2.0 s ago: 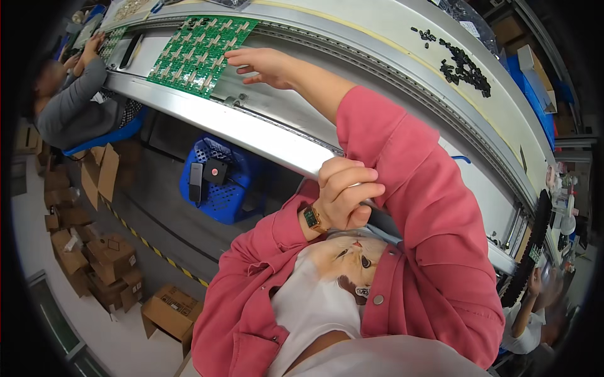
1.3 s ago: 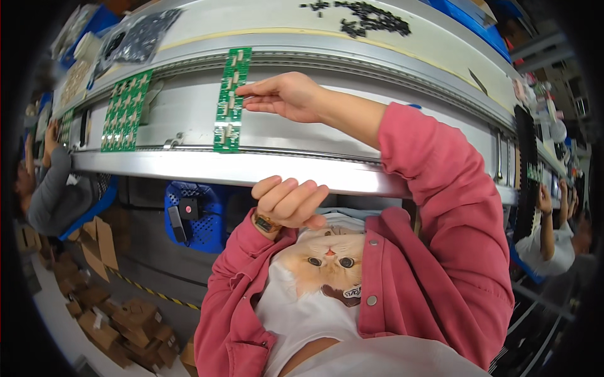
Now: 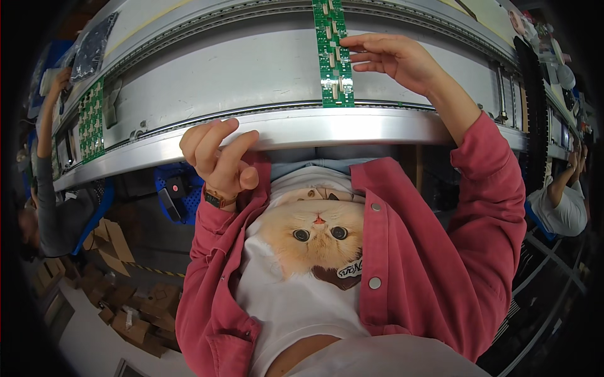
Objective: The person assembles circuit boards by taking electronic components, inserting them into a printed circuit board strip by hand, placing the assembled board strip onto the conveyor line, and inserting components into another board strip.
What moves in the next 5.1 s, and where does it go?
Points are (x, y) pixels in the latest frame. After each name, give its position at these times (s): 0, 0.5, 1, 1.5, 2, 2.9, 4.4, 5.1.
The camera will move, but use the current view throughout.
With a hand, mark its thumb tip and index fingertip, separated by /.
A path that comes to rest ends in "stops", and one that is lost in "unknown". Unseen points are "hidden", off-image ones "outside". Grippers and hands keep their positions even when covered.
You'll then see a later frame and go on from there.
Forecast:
small black capacitor: hidden hidden hidden (366, 71) (358, 78) (343, 87) stops
small black capacitor: hidden hidden hidden hidden (298, 81) (315, 94) (316, 85) hidden
left hand: (257, 170)/(251, 132) (267, 1)/outside outside (289, 22)/(287, 14) (296, 96)/(302, 80) (310, 103)/(312, 93) (313, 92)/(315, 84) (313, 95)/(319, 88)
right hand: (365, 40)/(345, 44) outside outside (370, 77)/(359, 64) (362, 85)/(354, 71) (357, 91)/(348, 84) outside outside

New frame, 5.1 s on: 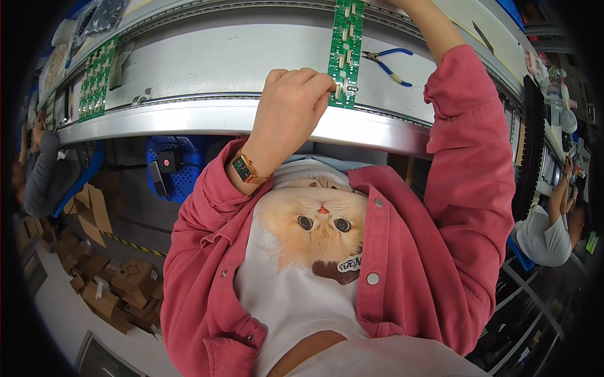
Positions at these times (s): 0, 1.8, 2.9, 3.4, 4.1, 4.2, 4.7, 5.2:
small black capacitor: hidden (371, 88) (354, 79) stops
small black capacitor: hidden hidden (338, 45) (323, 84) (327, 91) (328, 92) (331, 97) (331, 97)
left hand: (322, 94)/(329, 88) outside (335, 61)/(334, 55) (310, 83)/(322, 76) (320, 97)/(325, 92) (321, 97)/(325, 94) (309, 82)/(315, 74) outside
right hand: outside (368, 96)/(366, 82) (367, 87)/(361, 78) (387, 64)/(377, 52) outside outside (377, 1)/outside (371, 52)/(361, 42)

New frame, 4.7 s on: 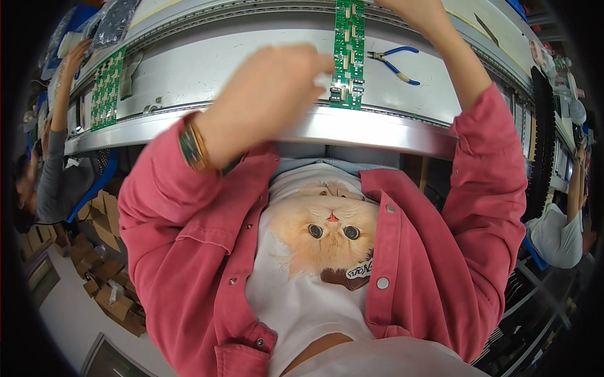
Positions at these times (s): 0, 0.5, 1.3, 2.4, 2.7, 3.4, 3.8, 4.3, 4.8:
small black capacitor: hidden (368, 46) (358, 61) stops
small black capacitor: hidden hidden hidden (344, 46) (340, 57) stops
small black capacitor: hidden hidden hidden hidden hidden hidden (369, 13) (367, 52) (364, 54)
left hand: (314, 83)/(320, 75) outside outside (341, 45)/(346, 41) (338, 59)/(342, 52) (328, 22)/(332, 17) outside outside outside
right hand: (381, 1)/outside (377, 52)/(366, 43) (375, 62)/(366, 56) outside outside outside (376, 16)/(367, 9) (377, 52)/(369, 45) (377, 54)/(370, 49)

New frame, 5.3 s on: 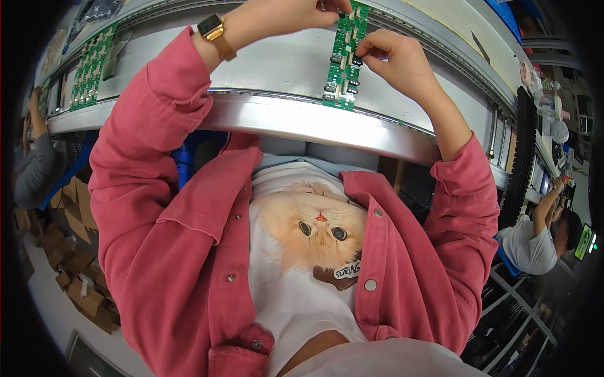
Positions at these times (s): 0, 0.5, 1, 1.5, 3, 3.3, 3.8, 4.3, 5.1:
small black capacitor: (342, 15) (338, 57) (334, 66) stops
small black capacitor: hidden hidden hidden (384, 1) (363, 39) (370, 38) (363, 36) stops
small black capacitor: hidden hidden hidden hidden hidden hidden (352, 12) (340, 30) (341, 32)
left hand: (334, 17)/(338, 15) (329, 56)/(334, 53) (328, 63)/(333, 61) (324, 32)/(330, 25) outside outside (344, 5)/(348, 6) (338, 34)/(335, 36) (339, 30)/(338, 32)
right hand: (368, 58)/(361, 54) outside outside (392, 4)/outside (372, 41)/(365, 35) (379, 41)/(370, 37) (404, 8)/(398, 3) (402, 6)/(399, 3) (380, 15)/(376, 11)

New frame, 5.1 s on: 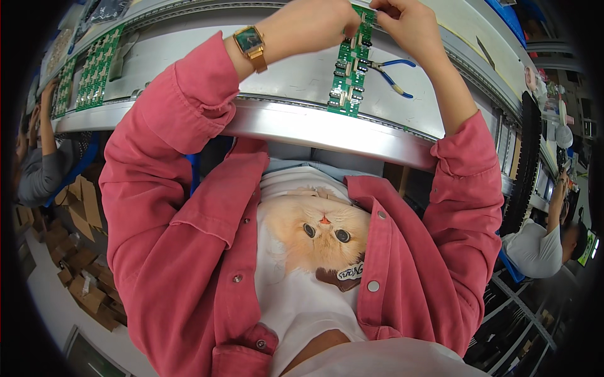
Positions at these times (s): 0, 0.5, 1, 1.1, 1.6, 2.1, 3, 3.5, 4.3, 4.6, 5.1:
small black capacitor: (374, 11) (368, 27) (365, 36) (366, 36) (366, 37) (370, 32) stops
small black capacitor: hidden hidden hidden hidden hidden (358, 25) (346, 45) (343, 41) stops
small black capacitor: hidden hidden hidden hidden hidden hidden hidden outside (371, 14) stops
left hand: (343, 35)/(342, 38) outside outside outside outside (351, 28)/(351, 29) (336, 41)/(337, 41) outside outside outside outside
right hand: (384, 20)/(379, 15) (377, 31)/(368, 25) (371, 36)/(364, 31) (374, 37)/(368, 32) (374, 37)/(369, 34) (407, 4)/(407, 6) outside outside (377, 15)/(365, 8) (378, 15)/(366, 8) (380, 8)/(373, 0)

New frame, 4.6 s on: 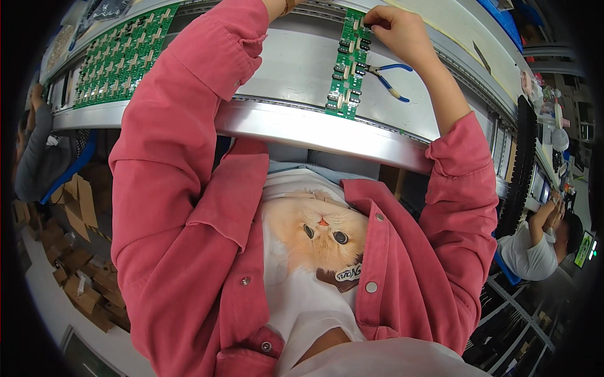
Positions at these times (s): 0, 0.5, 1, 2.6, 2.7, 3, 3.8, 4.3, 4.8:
left hand: outside outside (350, 24)/(349, 23) outside outside outside (349, 25)/(347, 22) (348, 30)/(345, 31) (319, 69)/(329, 56)
right hand: (374, 27)/(363, 22) (376, 21)/(370, 14) (400, 8)/(401, 6) (373, 21)/(367, 17) (373, 21)/(367, 17) (373, 22)/(365, 20) (373, 21)/(368, 21) (376, 25)/(371, 25) (384, 55)/(386, 57)

